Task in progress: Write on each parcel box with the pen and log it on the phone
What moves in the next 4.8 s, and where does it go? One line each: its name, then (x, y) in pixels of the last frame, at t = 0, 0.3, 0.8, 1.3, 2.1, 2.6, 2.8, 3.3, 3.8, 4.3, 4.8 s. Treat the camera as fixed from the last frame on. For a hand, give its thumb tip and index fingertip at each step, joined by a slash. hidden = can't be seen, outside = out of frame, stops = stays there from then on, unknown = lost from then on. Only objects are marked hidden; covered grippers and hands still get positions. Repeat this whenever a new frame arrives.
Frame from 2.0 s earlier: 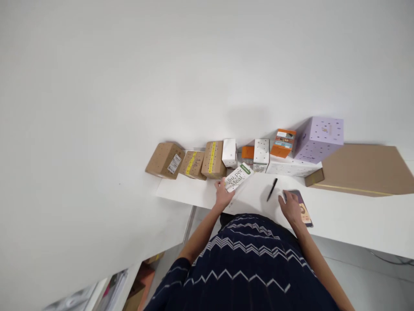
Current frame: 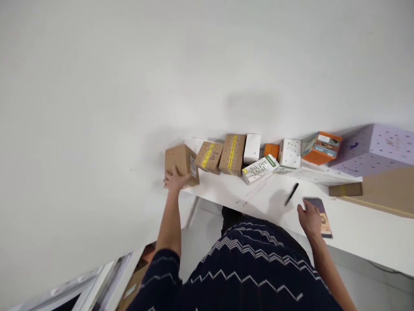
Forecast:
brown BOPP box with wide yellow tape: (181, 166) (198, 203) (266, 209) (271, 200) (272, 201) (308, 202) (285, 184) (277, 195) (267, 198) (269, 198) (271, 199)
black pen: (291, 194) (291, 194) (291, 194) (291, 194) (291, 194) (291, 194) (291, 194) (291, 194) (291, 194) (290, 189) (305, 190)
left hand: (192, 174)/(174, 166) (201, 221)/(186, 205) (235, 225)/(247, 207) (242, 197)/(233, 183) (242, 188)/(234, 182) unknown
right hand: (300, 205)/(302, 200) (297, 198)/(298, 193) (293, 198)/(279, 199) (298, 198)/(287, 197) (295, 193)/(285, 192) (349, 218)/(324, 196) (319, 197)/(303, 182) (309, 188)/(291, 183) unknown

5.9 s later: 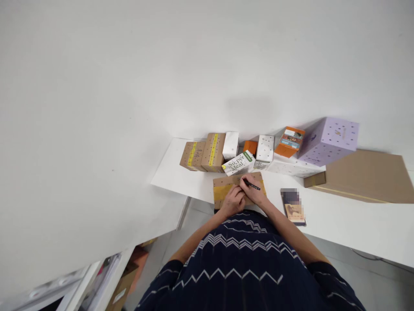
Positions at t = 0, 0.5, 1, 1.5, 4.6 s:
black pen: (252, 185) (252, 185) (295, 180) (263, 189) hidden
smartphone with picture case: (293, 206) (293, 206) (293, 206) (293, 206) (250, 196)
right hand: (242, 180)/(241, 182) (242, 180)/(241, 182) (280, 177)/(277, 180) (265, 195)/(268, 193) (254, 187)/(239, 188)

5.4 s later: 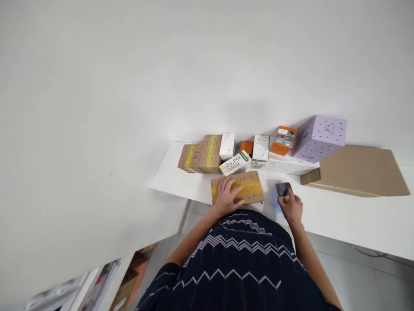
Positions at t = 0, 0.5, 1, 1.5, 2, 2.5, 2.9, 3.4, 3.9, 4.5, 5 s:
brown BOPP box with wide yellow tape: (237, 189) (238, 190) (193, 215) (157, 180) (162, 154) stops
dotted brown box with narrow yellow tape: (210, 154) (210, 154) (210, 154) (210, 154) (210, 154) (210, 154) (205, 152) (206, 159) (205, 163) (238, 188) (238, 185)
left hand: (243, 201)/(242, 187) (230, 213)/(235, 183) (187, 229)/(187, 200) (163, 188)/(149, 175) (159, 160)/(152, 158) (235, 176)/(232, 165) (209, 163)/(205, 156) (210, 172)/(197, 162) (185, 179)/(184, 167) (212, 168)/(217, 167) unknown
right hand: (280, 197)/(288, 189) (278, 197)/(285, 192) (279, 193)/(283, 189) (280, 195)/(284, 191) (274, 198)/(277, 194) (261, 194)/(260, 190) (265, 196)/(264, 194) (263, 196)/(262, 193) (261, 188)/(260, 184) (268, 180)/(255, 176) (264, 178)/(257, 173)

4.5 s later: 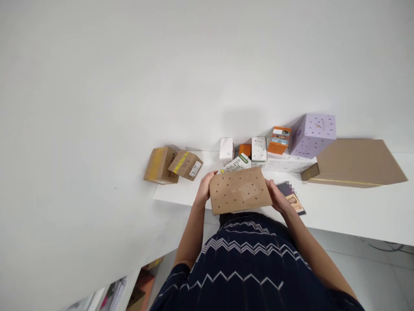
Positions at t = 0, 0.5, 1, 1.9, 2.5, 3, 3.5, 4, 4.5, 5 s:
dotted brown box with narrow yellow tape: (240, 190) (240, 188) (246, 197) (238, 191) stops
black pen: (259, 190) (259, 190) (259, 190) (259, 190) (259, 190) (259, 190) (260, 189) (269, 181) (254, 190) (254, 190)
right hand: (269, 179)/(255, 177) (265, 178)/(257, 173) (269, 188)/(264, 190) (260, 196)/(256, 189) (261, 194)/(256, 186) (258, 189)/(254, 189) (260, 195)/(262, 196) (263, 178)/(262, 179) (246, 188)/(244, 188) (246, 188)/(244, 188)

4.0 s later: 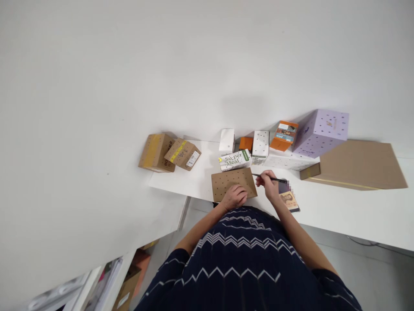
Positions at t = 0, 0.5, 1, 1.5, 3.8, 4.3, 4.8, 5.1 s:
black pen: (269, 178) (253, 186) (252, 186) (266, 178) (255, 183) stops
smartphone with picture case: (288, 197) (288, 197) (288, 197) (288, 197) (246, 197) (247, 196) (253, 192) (278, 188)
left hand: (246, 197)/(249, 196) (246, 199)/(243, 202) stops
right hand: (262, 175)/(261, 175) (243, 183)/(242, 182) (244, 183)/(242, 182) (261, 181)/(259, 184) (250, 188)/(238, 190) (250, 186)/(237, 188) (257, 185)/(243, 186) (281, 183)/(274, 180)

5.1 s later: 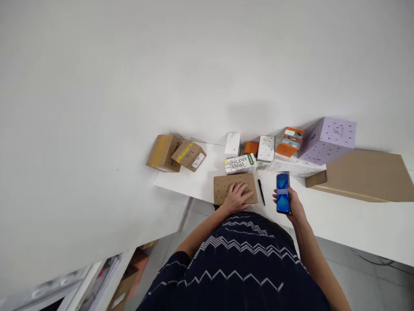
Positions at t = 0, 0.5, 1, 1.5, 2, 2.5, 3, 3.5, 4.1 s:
dotted brown box with narrow yellow tape: (235, 188) (208, 194) (189, 199) (174, 200) (167, 196) (187, 168) (181, 157) stops
small brown box with yellow tape and label: (189, 155) (189, 155) (189, 155) (191, 158) (209, 187) (222, 196) (225, 192) (230, 188) (239, 187)
smartphone with picture case: (283, 193) (290, 200) (292, 204) stops
left hand: (251, 205)/(253, 192) (223, 204)/(223, 192) (204, 201)/(199, 190) (189, 200)/(183, 189) (181, 197)/(175, 186) (200, 168)/(194, 159) (197, 159)/(192, 153) (219, 186)/(217, 181) (226, 184)/(225, 179)
right hand: (286, 188)/(279, 185) (284, 202)/(292, 196) (205, 170)/(208, 156) (177, 166)/(180, 152) (202, 203)/(196, 184) (215, 215)/(209, 195) (221, 210)/(213, 191) (245, 190)/(245, 185) (262, 194)/(263, 194)

